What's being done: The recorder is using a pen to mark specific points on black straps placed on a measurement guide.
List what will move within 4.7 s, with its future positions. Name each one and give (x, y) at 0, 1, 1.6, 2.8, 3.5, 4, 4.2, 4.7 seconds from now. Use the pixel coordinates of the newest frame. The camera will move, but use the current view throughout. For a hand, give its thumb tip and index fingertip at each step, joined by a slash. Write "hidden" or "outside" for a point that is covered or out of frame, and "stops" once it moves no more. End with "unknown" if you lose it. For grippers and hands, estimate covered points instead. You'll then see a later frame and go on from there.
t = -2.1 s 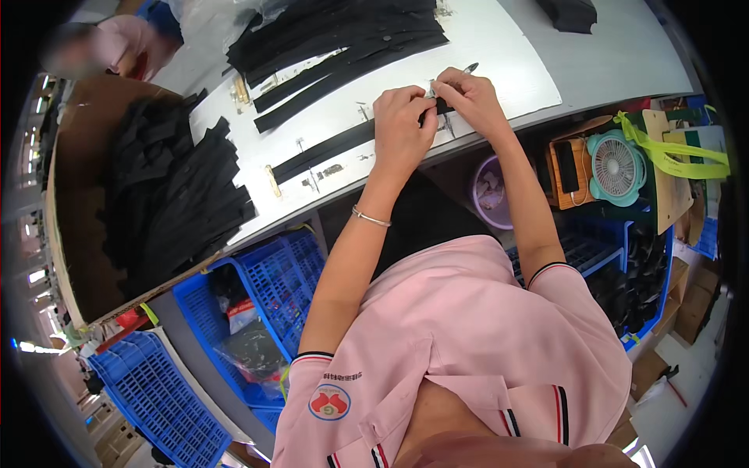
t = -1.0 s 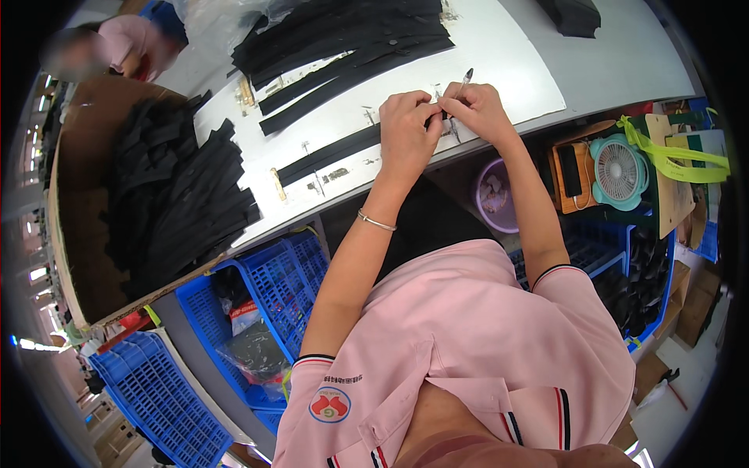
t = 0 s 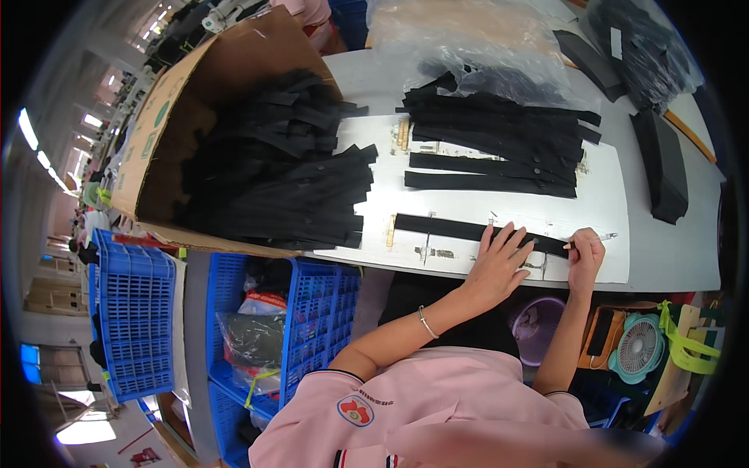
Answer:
clear marking pen: (594, 240) (597, 234) (593, 235) (591, 230) (572, 234) (566, 249) stops
black zipper strap: (482, 232) (487, 184) stops
black zipper strap: hidden hidden (303, 186) (448, 218) (451, 222) (450, 221) (458, 221) (460, 221)
left hand: (524, 274)/(529, 246) (349, 185)/(350, 172) (330, 171)/(325, 162) (513, 247)/(515, 236) (516, 250)/(519, 239) (519, 249)/(522, 233) (519, 250)/(520, 239) (518, 246)/(518, 239)
right hand: (577, 233)/(572, 243) (587, 222)/(577, 219) (578, 222)/(569, 221) (578, 214)/(569, 212) (574, 223)/(571, 217) (550, 238)/(557, 221) stops

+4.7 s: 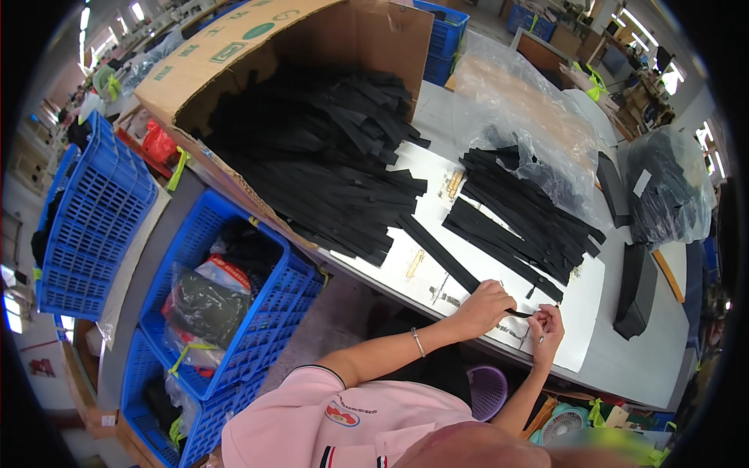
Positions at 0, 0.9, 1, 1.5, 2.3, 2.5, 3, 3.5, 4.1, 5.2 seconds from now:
clear marking pen: (544, 331) (540, 331) (541, 332) (535, 332) (540, 334) (539, 339) (534, 340) (555, 347) (553, 355) (549, 357)
black zipper strap: (463, 276) (462, 275) (463, 276) (462, 275) (463, 275) (464, 277) (466, 280) (488, 291) (480, 308) (483, 302)
left hand: (507, 316)/(510, 309) (505, 315)/(509, 308) (505, 315)/(509, 309) (505, 316)/(509, 308) (509, 317)/(509, 309) (509, 317)/(509, 309) (507, 314)/(511, 308) (474, 323)/(482, 295) (432, 317)/(442, 285) (426, 313)/(432, 278)
right hand: (529, 320)/(539, 308) (525, 318)/(535, 307) (527, 318)/(536, 307) (527, 318)/(539, 307) (528, 320)/(536, 314) (530, 321)/(537, 317) (529, 323)/(536, 320) (548, 332)/(557, 327) (544, 338)/(554, 331) (546, 335)/(556, 318)

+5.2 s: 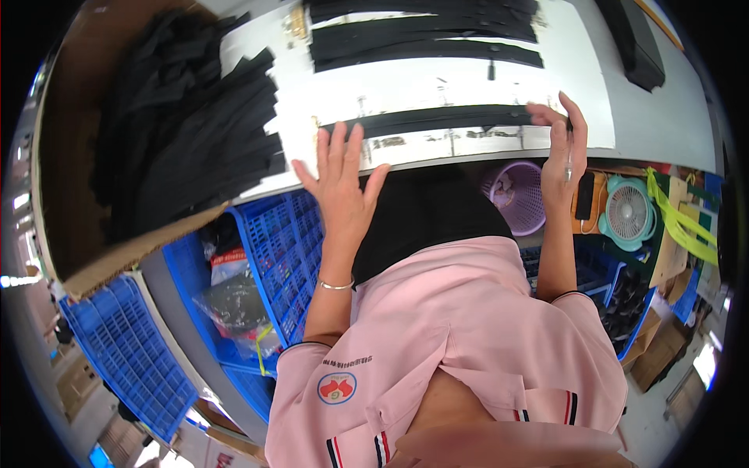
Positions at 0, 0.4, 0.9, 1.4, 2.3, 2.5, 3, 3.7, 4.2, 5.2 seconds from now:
clear marking pen: (569, 150) (421, 99) (411, 105) (411, 112) (403, 139) (435, 133) (483, 127) (511, 125) (486, 109) (479, 111)
right hand: (549, 121)/(549, 92) (392, 101)/(384, 98) (380, 117)/(382, 115) (382, 124)/(385, 121) (386, 136)/(378, 126) (416, 127)/(409, 117) (462, 123)/(458, 110) (475, 108)/(470, 96) (451, 106)/(454, 107) (451, 115)/(451, 113)

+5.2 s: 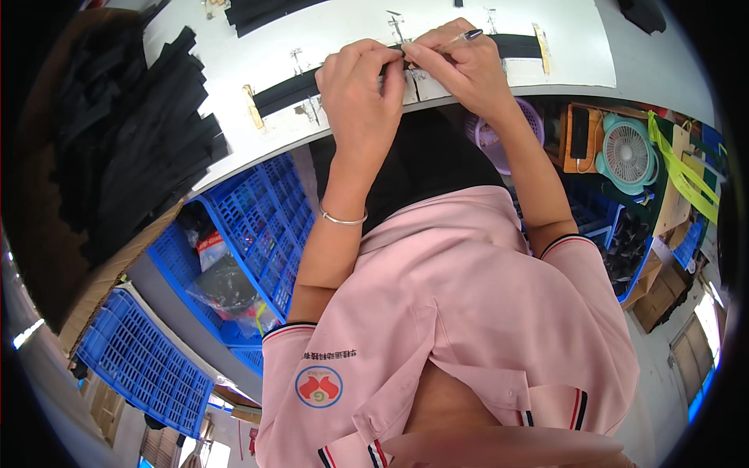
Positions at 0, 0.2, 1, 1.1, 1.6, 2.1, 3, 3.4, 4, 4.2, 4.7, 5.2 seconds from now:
clear marking pen: (447, 44) (445, 47) (534, 34) (533, 35) (541, 42) (521, 37) (549, 46) (526, 31) (520, 33) (522, 36) (473, 90) (546, 93)
black zipper strap: (396, 56) (399, 58) (403, 61) (403, 60) (404, 63) (396, 58) (396, 9) outside stops
black zipper strap: hidden hidden hidden hidden hidden hidden hidden hidden hidden (149, 123) (335, 53) (398, 55)
left hand: (398, 64)/(397, 58) (395, 65)/(395, 61) (487, 59)/(484, 49) (486, 57)/(484, 47) (482, 56)/(482, 47) (483, 53)/(483, 46) (457, 38)/(440, 1) (363, 29)/(341, 3) (178, 100)/(162, 97) (180, 86)/(162, 82) (424, 69)/(415, 35) (359, 112)/(322, 76)
right hand: (411, 53)/(412, 51) (412, 57)/(412, 57) (500, 25)/(492, 30) (499, 26)/(492, 29) (501, 32)/(495, 35) (492, 41)/(493, 44) (523, 23)/(517, 5) (506, 17)/outside (503, 13)/outside (503, 16)/outside (455, 78)/(462, 45) (531, 70)/(534, 48)

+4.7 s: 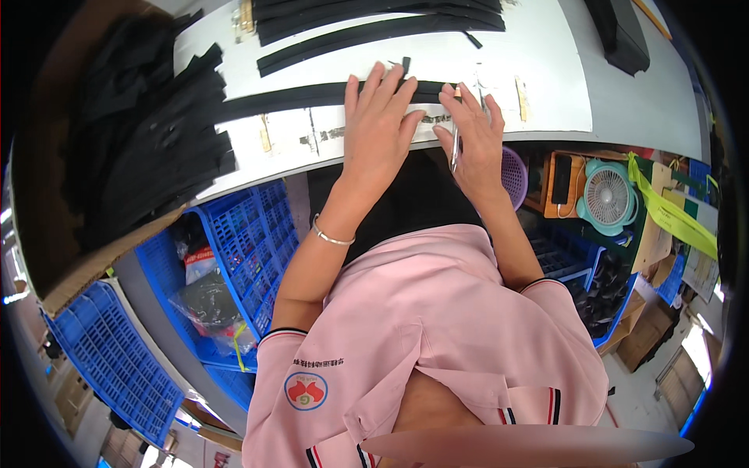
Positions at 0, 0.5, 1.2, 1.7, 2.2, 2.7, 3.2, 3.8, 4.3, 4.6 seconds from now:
clear marking pen: (455, 135) (523, 137) (411, 91) (359, 94) (356, 102) (403, 93) (444, 80) (434, 87) (492, 86) (525, 83)
black zipper strap: (339, 94) (395, 101) (394, 95) (393, 98) stops
left hand: (414, 114)/(409, 84) (354, 149)/(326, 113) (342, 152)/(307, 118) unknown
right hand: (441, 124)/(449, 94) (511, 116)/(515, 97) (370, 88)/(357, 79) (324, 103)/(323, 97) (324, 117)/(326, 117) (367, 93)/(363, 100) (410, 78)/(407, 82) (402, 91)/(404, 98) (455, 86)/(444, 95) (498, 73)/(483, 78)

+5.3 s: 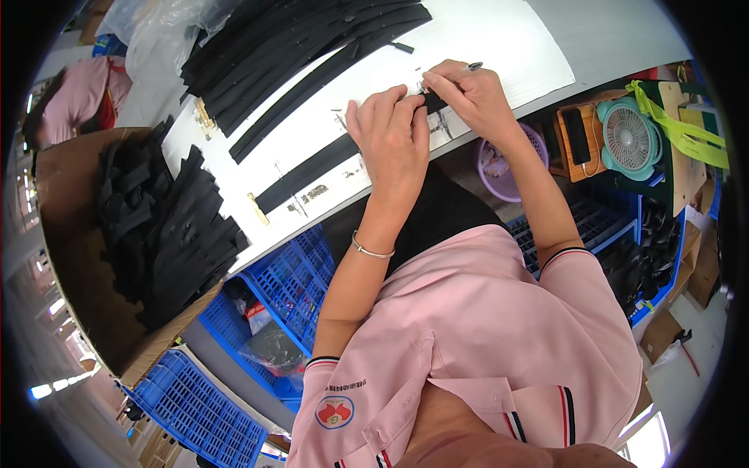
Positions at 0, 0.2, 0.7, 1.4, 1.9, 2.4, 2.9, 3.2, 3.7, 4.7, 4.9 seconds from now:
clear marking pen: (456, 74) (459, 79) (457, 80) (492, 65) (487, 64) (486, 66) (426, 147) (495, 118) (501, 120) (315, 152) (316, 156)
black zipper strap: (363, 137) (363, 138) (365, 135) (339, 90) (338, 96) (338, 96) (359, 88) stops
black zipper strap: hidden hidden hidden hidden (196, 279) (194, 266) (310, 167) (354, 139) (355, 138) (342, 148) (340, 150)
left hand: (422, 112)/(420, 104) (421, 113)/(419, 105) (422, 112)/(419, 101) (383, 105)/(357, 77) (234, 259)/(224, 246) (225, 225)/(217, 217) (404, 149)/(372, 109) (367, 182)/(320, 150) (332, 209)/(286, 191) unknown
right hand: (428, 80)/(428, 82) (430, 80)/(428, 84) (431, 90)/(433, 96) (469, 57)/(454, 54) (462, 56)/(447, 53) (457, 60)/(440, 55) (417, 135)/(401, 119) (476, 105)/(465, 84) (484, 96)/(475, 78) (292, 167)/(295, 162) (295, 173)/(301, 172)

